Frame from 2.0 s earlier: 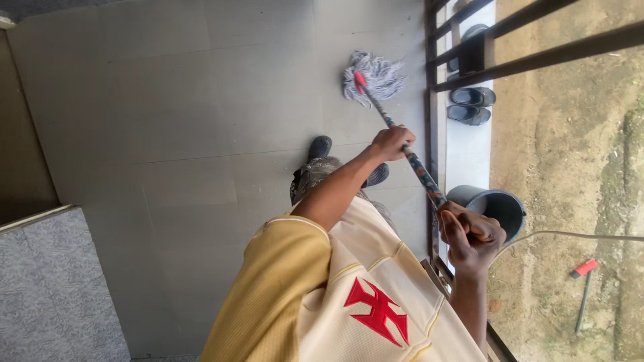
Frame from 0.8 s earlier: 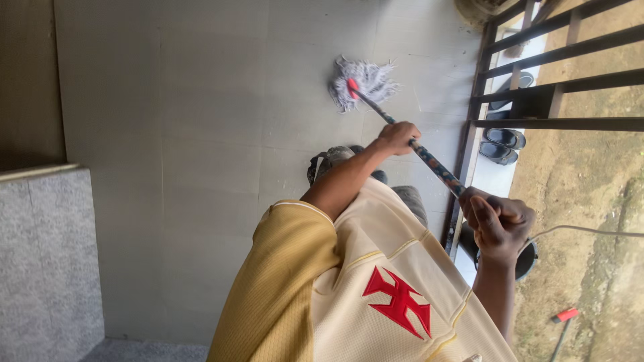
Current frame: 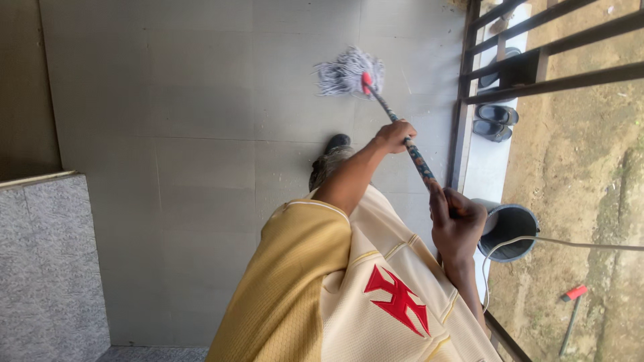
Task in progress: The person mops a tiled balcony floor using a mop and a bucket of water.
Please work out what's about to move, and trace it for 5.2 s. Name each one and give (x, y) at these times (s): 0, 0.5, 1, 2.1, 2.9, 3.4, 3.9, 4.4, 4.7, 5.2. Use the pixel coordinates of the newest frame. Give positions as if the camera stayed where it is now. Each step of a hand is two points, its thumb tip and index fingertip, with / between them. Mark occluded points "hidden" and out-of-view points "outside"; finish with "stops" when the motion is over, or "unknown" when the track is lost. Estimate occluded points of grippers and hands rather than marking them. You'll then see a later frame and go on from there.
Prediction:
string mop with patterned handle: (367, 82) (303, 85) (215, 85) (167, 118) (186, 117) (216, 51) (205, 112) (269, 127) (213, 150) (234, 175)
left hand: (407, 143)/(403, 139) (377, 134)/(371, 135) (315, 119)/(310, 124) (276, 138)/(271, 141) (284, 141)/(278, 144) (296, 114)/(291, 114) (292, 152)/(284, 152) (322, 165)/(318, 165) (290, 180)/(285, 181) (311, 196)/(307, 197)
right hand: (435, 189)/(429, 201) (421, 175)/(430, 206) (326, 138)/(334, 173) (245, 129)/(243, 161) (265, 118)/(266, 149) (260, 142)/(257, 162) (275, 151)/(274, 183) (271, 215)/(277, 242) (282, 237)/(292, 266) (293, 276)/(293, 302)

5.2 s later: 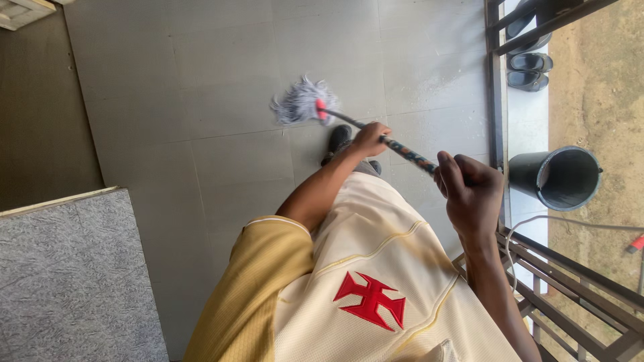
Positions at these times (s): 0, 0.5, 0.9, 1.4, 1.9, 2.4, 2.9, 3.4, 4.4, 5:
string mop with patterned handle: (321, 109) (357, 74) (341, 35) outside (343, 34) (384, 14) (333, 29) (425, 18) (457, 30) (448, 31)
left hand: (384, 141)/(380, 142) (411, 144)/(405, 131) (389, 112)/(377, 112) (394, 90)/(379, 89) (399, 109)/(386, 110) (420, 97)/(413, 96) (379, 107)/(374, 107) (436, 95)/(432, 94) (480, 87)/(466, 90) (464, 99)/(448, 101)
right hand: (441, 158)/(443, 189) (504, 219)/(497, 225) (403, 154)/(389, 152) (428, 111)/(414, 113) (446, 89)/(430, 89) (448, 80)/(431, 80) (440, 100)/(426, 96) (490, 79)/(476, 68) (599, 45)/(559, 57) (548, 82)/(513, 92)

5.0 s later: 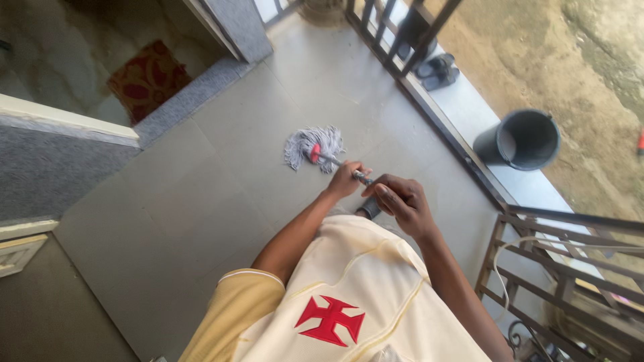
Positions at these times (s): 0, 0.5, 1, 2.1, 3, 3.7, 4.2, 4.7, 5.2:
string mop with patterned handle: (316, 154) (311, 152) (306, 153) (307, 150) (303, 115) (345, 130) (366, 98) (363, 72) (429, 1)
left hand: (371, 171)/(361, 177) (364, 176)/(354, 180) (362, 176)/(353, 183) (367, 172)/(358, 177) (365, 165)/(357, 168) (406, 159)/(398, 163) (406, 135)/(398, 140) (410, 122)/(402, 125) (444, 80)/(434, 83)
right hand: (383, 191)/(369, 201) (365, 198)/(353, 207) (360, 200)/(348, 209) (372, 188)/(359, 198) (381, 202)/(380, 211) (448, 169)/(440, 182) (451, 134)/(439, 150) (492, 77)/(477, 94) (485, 41)/(470, 54)

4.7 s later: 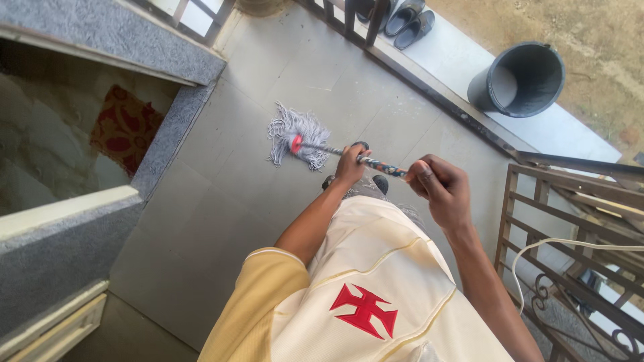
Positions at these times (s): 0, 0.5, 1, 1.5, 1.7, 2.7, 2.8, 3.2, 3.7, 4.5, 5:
string mop with patterned handle: (297, 143) (342, 44) (313, 60) (372, 24) (348, 37) (337, 97) (331, 111) (408, 79) (383, 131) (408, 107) (351, 176)
left hand: (370, 151)/(364, 156) (393, 100)/(384, 104) (390, 111)/(384, 114) (426, 93)/(416, 96) (408, 103)/(399, 106) (411, 132)/(405, 134) (408, 140)/(403, 141) (455, 124)/(445, 127) (442, 148)/(434, 148) (450, 138)/(440, 141) (407, 179)/(408, 179)
right hand: (418, 162)/(408, 177) (398, 129)/(388, 140) (462, 92)/(443, 111) (460, 90)/(444, 108) (465, 95)/(446, 115) (509, 109)/(489, 129) (508, 119)/(490, 137) (521, 149)/(503, 164) (561, 168)/(536, 187) (533, 194)/(518, 215) (525, 204)/(521, 236)

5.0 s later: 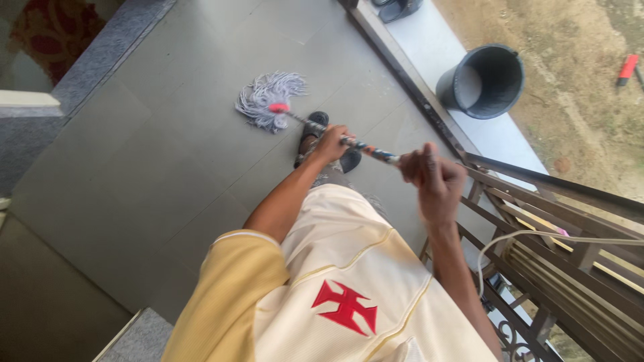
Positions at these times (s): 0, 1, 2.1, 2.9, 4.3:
string mop with patterned handle: (280, 109) (210, 145) (169, 171) (214, 126) (234, 111)
left hand: (347, 140)/(348, 139) (304, 154)/(294, 160) (273, 171)/(266, 176) (311, 147)/(304, 147) (306, 126)/(300, 131)
right hand: (431, 149)/(421, 186) (319, 153)/(325, 192) (223, 215)/(236, 244) (309, 175)/(326, 207) (306, 125)/(334, 154)

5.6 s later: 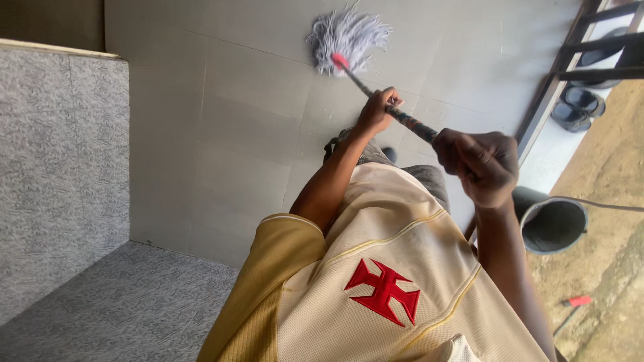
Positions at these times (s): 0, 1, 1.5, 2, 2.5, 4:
string mop with patterned handle: (340, 61) (310, 146) (303, 139) (292, 98) (282, 134) (338, 118)
left hand: (403, 102)/(395, 104) (372, 163)/(363, 160) (372, 150)/(364, 153) (346, 143)/(338, 144) (343, 161)/(337, 162) (368, 163)/(363, 161)
right hand: (468, 139)/(467, 178) (399, 304)/(402, 312) (407, 237)/(405, 266) (331, 235)/(336, 252) (353, 231)/(349, 259) (387, 252)/(378, 279)

